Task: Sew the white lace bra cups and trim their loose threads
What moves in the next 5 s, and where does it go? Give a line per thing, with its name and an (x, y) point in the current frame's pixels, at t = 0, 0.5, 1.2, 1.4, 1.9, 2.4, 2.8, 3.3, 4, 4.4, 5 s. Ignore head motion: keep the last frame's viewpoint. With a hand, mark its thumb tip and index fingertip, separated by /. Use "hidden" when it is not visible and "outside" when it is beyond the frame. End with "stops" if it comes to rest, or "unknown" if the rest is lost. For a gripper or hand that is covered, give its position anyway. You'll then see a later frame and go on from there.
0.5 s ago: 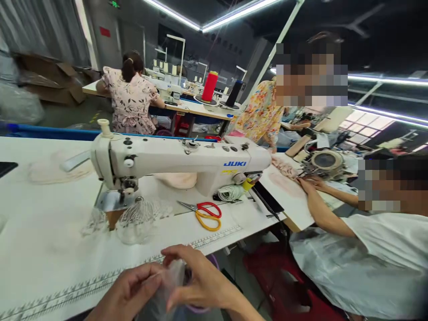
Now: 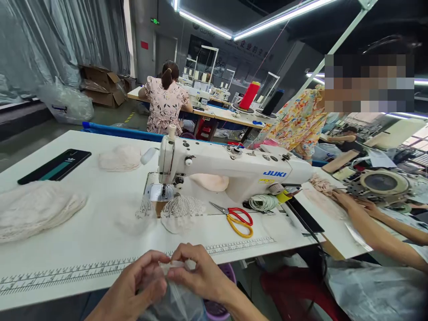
translucent plastic bag: (173, 296) (161, 302) hidden hidden hidden hidden hidden hidden hidden hidden hidden
white lace bra cup piece: (137, 215) (137, 215) (137, 215) (137, 215) (137, 215) (150, 213) (150, 210) (149, 214) stops
white lace bra cup piece: (182, 214) (182, 214) (182, 216) (181, 216) (184, 214) (181, 206) (199, 194) stops
left hand: (166, 269)/(167, 269) (164, 273)/(163, 281) (171, 203)/(175, 204) (170, 205)/(178, 201) (122, 224)/(134, 215) (141, 201)/(154, 200) (153, 193)/(157, 203) (156, 195)/(151, 204) (156, 194)/(151, 201) stops
right hand: (168, 268)/(177, 272) (172, 256)/(183, 260) (195, 204)/(195, 205) (199, 206)/(195, 199) (222, 218)/(222, 208) (184, 213)/(181, 205) (155, 211)/(160, 196) (157, 221)/(150, 218) (165, 207)/(162, 207) (166, 203)/(162, 204) (167, 201)/(163, 203)

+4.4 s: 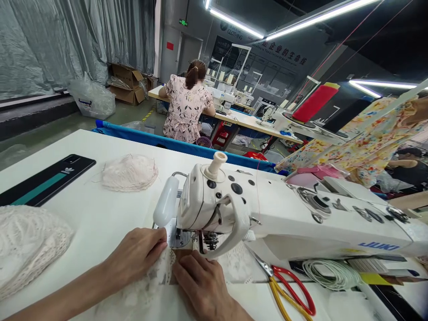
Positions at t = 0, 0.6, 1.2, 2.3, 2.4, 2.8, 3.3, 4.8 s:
white lace bra cup piece: (152, 284) (156, 278) (155, 272) (165, 253) (166, 255) (167, 250) (170, 246) (170, 241)
left hand: (165, 238)/(156, 250) (162, 237)/(159, 246) (154, 233)/(167, 239) (163, 236)/(172, 236) unknown
right hand: (181, 274)/(174, 268) (183, 268)/(175, 261) (179, 272)/(170, 264) (171, 282)/(176, 259) (171, 286)/(176, 259) (172, 287)/(173, 262) (172, 286)/(173, 260) (180, 271)/(177, 249)

